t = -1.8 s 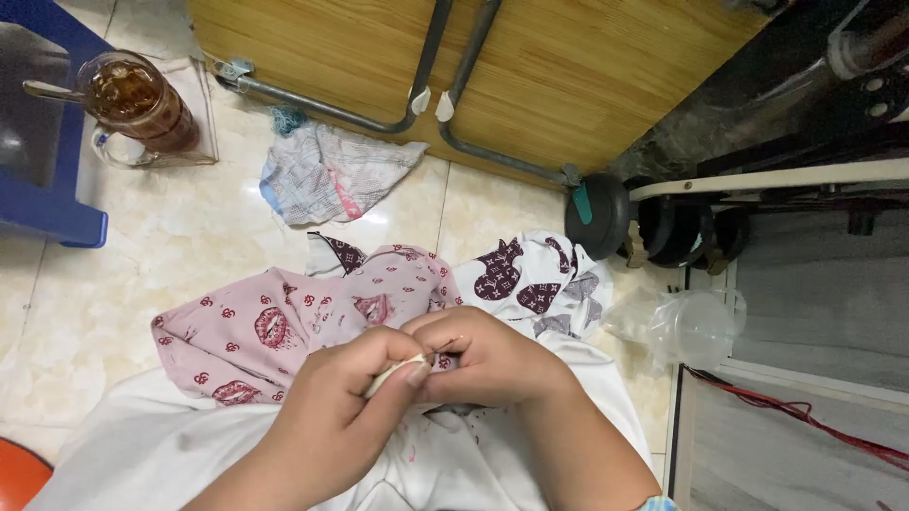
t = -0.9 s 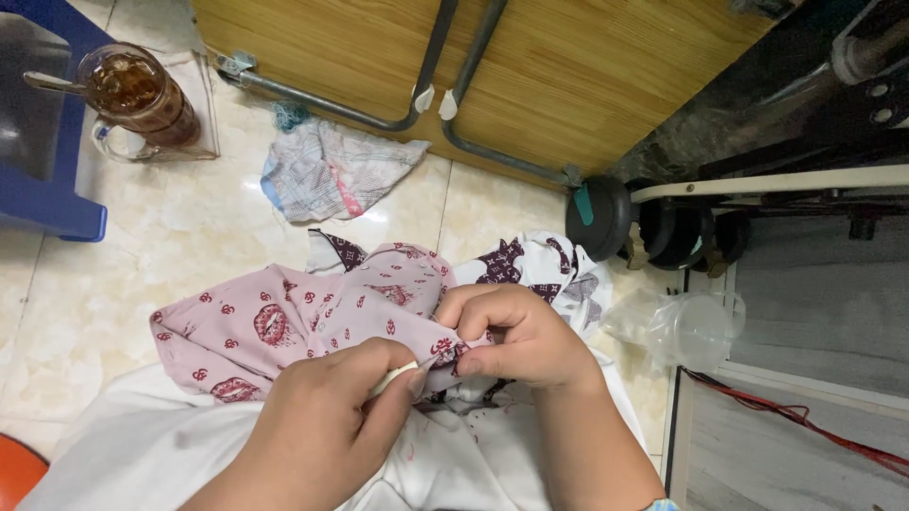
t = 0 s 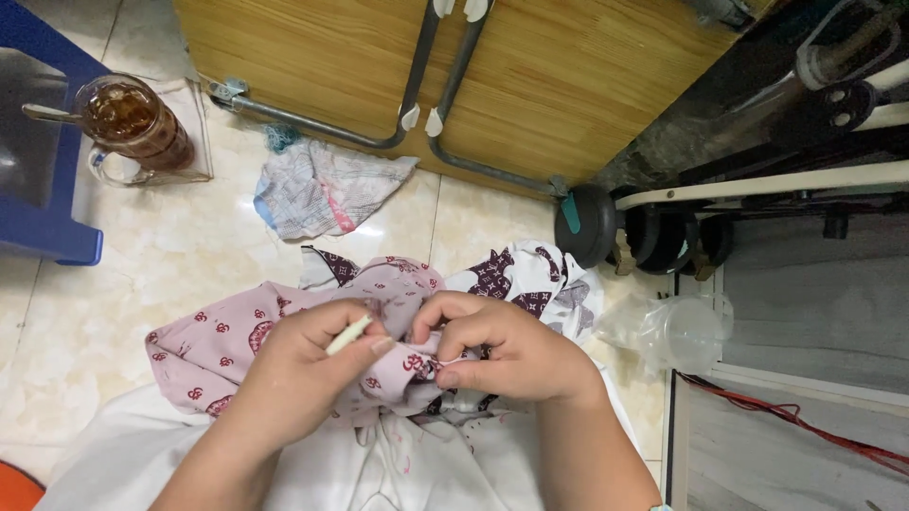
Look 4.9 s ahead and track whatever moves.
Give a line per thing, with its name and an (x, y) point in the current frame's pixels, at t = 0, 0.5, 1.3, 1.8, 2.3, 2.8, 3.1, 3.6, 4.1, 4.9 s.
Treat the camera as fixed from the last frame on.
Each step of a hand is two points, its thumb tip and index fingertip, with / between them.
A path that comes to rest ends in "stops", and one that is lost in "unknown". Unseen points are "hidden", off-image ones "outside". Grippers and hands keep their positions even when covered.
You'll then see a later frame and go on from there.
white-handled seam ripper: (352, 334) (349, 329) (364, 381) (400, 387) (402, 387) (403, 384) (397, 385) (385, 376) (364, 345) (327, 331)
left hand: (388, 341)/(376, 354) (387, 335)/(380, 350) (390, 387)/(386, 350) (400, 403)/(421, 349) (403, 403)/(422, 353) (405, 400)/(422, 350) (412, 394)/(423, 343) (407, 379)/(409, 320) (400, 352)/(400, 359) (370, 336)/(369, 338)
right hand: (437, 378)/(452, 378) (417, 373)/(410, 354) (435, 372)/(436, 373) (445, 373)/(451, 375) (442, 374)/(447, 373) (441, 374)/(445, 375) (434, 382)/(436, 373) (396, 411)/(382, 401) (428, 366)/(422, 366) (388, 393)/(390, 356)

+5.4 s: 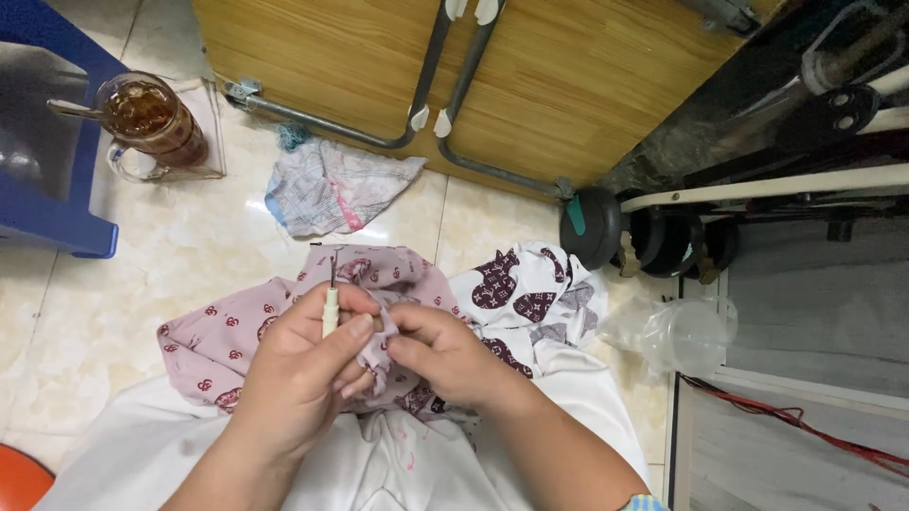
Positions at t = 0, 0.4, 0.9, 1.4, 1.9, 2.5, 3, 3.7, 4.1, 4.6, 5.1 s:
white-handled seam ripper: (331, 309) (376, 325) (353, 313) (373, 322) (404, 351) (406, 351) (404, 348) (395, 363) (358, 340) (353, 325) (365, 325)
pink garment with red lip print: (305, 312) (323, 307) (324, 315) (319, 314) (335, 319) (335, 319) (334, 318) (324, 319) (315, 316) (312, 316) (317, 311)
left hand: (369, 318)/(370, 316) (403, 328)/(409, 301) (390, 327)/(389, 329) (412, 328)/(412, 303) (409, 365)/(420, 334) (410, 364)/(420, 329) (407, 361)/(416, 326) (409, 364)/(405, 329) (390, 341)/(376, 289) (387, 328)/(387, 326) (401, 328)/(383, 345)
right hand: (387, 344)/(373, 339) (461, 283)/(457, 306) (460, 286)/(463, 318) (446, 311)/(452, 326) (462, 307)/(464, 319) (465, 305)/(465, 316) (458, 307)/(459, 319) (423, 342)/(425, 347) (406, 350)/(424, 358) (434, 331)/(450, 344) (443, 311)/(453, 328)

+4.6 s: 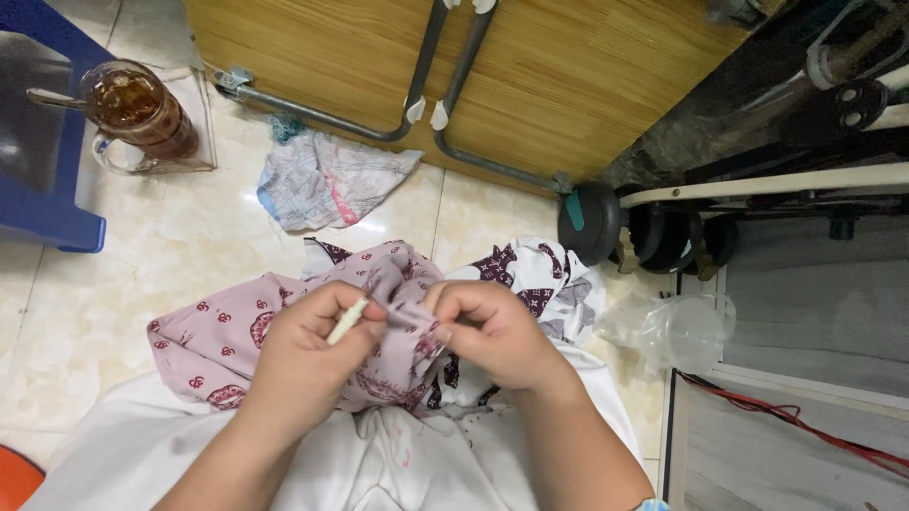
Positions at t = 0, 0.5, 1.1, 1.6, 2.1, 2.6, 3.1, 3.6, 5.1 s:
white-handled seam ripper: (348, 321) (361, 320) (383, 327) (352, 315) (353, 319) (340, 310) (330, 294) (326, 293) (369, 343)
left hand: (383, 324)/(382, 322) (397, 324)/(378, 341) (415, 335)/(417, 335) (402, 335)/(388, 333) (398, 337)/(381, 341) (377, 330)/(357, 335) (356, 308)/(340, 319) (350, 300)/(340, 319) (384, 359)/(390, 333)
right hand: (431, 328)/(447, 340) (440, 307)/(450, 324) (455, 309)/(473, 325) (428, 300)/(420, 316) (391, 294)/(389, 302) (391, 314)/(377, 312) (384, 325)/(401, 260) (390, 308)/(402, 309) (434, 312)/(429, 313)

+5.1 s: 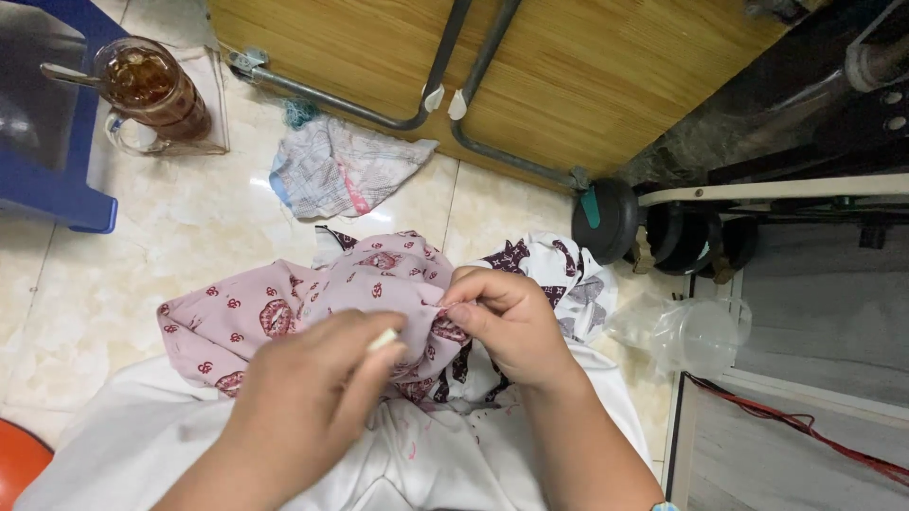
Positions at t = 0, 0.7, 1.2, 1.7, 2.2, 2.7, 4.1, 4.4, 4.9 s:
white-handled seam ripper: (384, 339) (407, 335) (397, 330) (374, 315) (360, 296) (339, 278) outside outside outside
pink garment with red lip print: (330, 298) (336, 302) (334, 301) (328, 294) (324, 294) (351, 323) outside outside outside
left hand: (398, 355)/(404, 329) (408, 346)/(418, 314) (400, 342)/(412, 305) (406, 318)/(399, 328) (384, 307)/(374, 315) (369, 285)/(373, 289) outside outside outside
right hand: (450, 309)/(444, 310) (452, 308)/(454, 309) (448, 307)/(448, 309) (450, 311)/(455, 310) (402, 359)/(399, 318) (472, 282)/(474, 315) outside outside outside

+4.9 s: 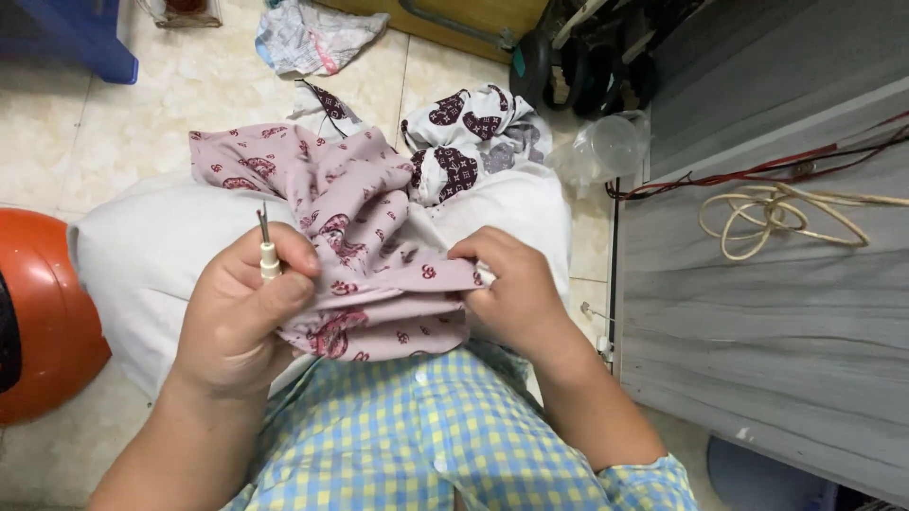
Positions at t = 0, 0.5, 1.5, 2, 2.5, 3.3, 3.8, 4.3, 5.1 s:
white-handled seam ripper: (270, 260) (383, 294) (404, 246) (397, 292) (398, 338) (392, 318) (378, 315) (363, 311) (379, 266)
pink garment with red lip print: (355, 227) (389, 210) (379, 198) (379, 193) (390, 203) (388, 210) (389, 207) (381, 208) (400, 209)
left hand: (310, 280)/(310, 266) (413, 293)/(414, 294) (424, 249)/(420, 231) (429, 294)/(429, 260) (428, 339)/(435, 310) (422, 311)/(412, 320) (413, 312)/(405, 330) (394, 323)/(391, 337) (406, 268)/(400, 282)
right hand: (459, 278)/(448, 260) (506, 283)/(484, 281) (427, 305)/(453, 276) (448, 271)/(436, 286) (489, 295)/(471, 309) (476, 304)/(471, 323) (434, 326)/(451, 296) (422, 333)/(425, 335) (430, 299)/(432, 298)

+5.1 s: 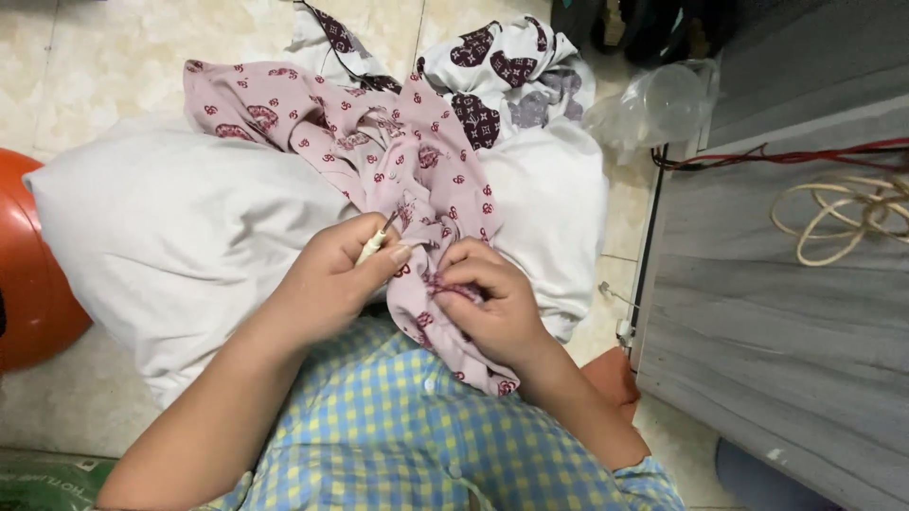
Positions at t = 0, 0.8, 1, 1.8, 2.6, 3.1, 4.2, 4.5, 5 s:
white-handled seam ripper: (372, 246) (373, 252) (392, 288) (402, 292) (382, 273) (392, 289) (406, 288) (390, 278) (385, 287)
pink garment with red lip print: (401, 177) (387, 156) (388, 161) (388, 163) (385, 160) stops
left hand: (404, 250)/(396, 266) (384, 260)/(393, 227) (396, 304)/(411, 264) (408, 308)/(411, 267) (410, 272)/(408, 277) (407, 302)/(413, 269) (402, 301)/(412, 262) (395, 288)/(400, 238) (420, 287)/(417, 288)
right hand: (431, 288)/(434, 287) (434, 232)/(430, 225) (441, 253)/(437, 243) (438, 273)/(433, 267) (425, 270)/(422, 276) (460, 253)/(454, 261) (453, 260)/(447, 265) (416, 289)/(412, 299) (448, 267)/(441, 285)

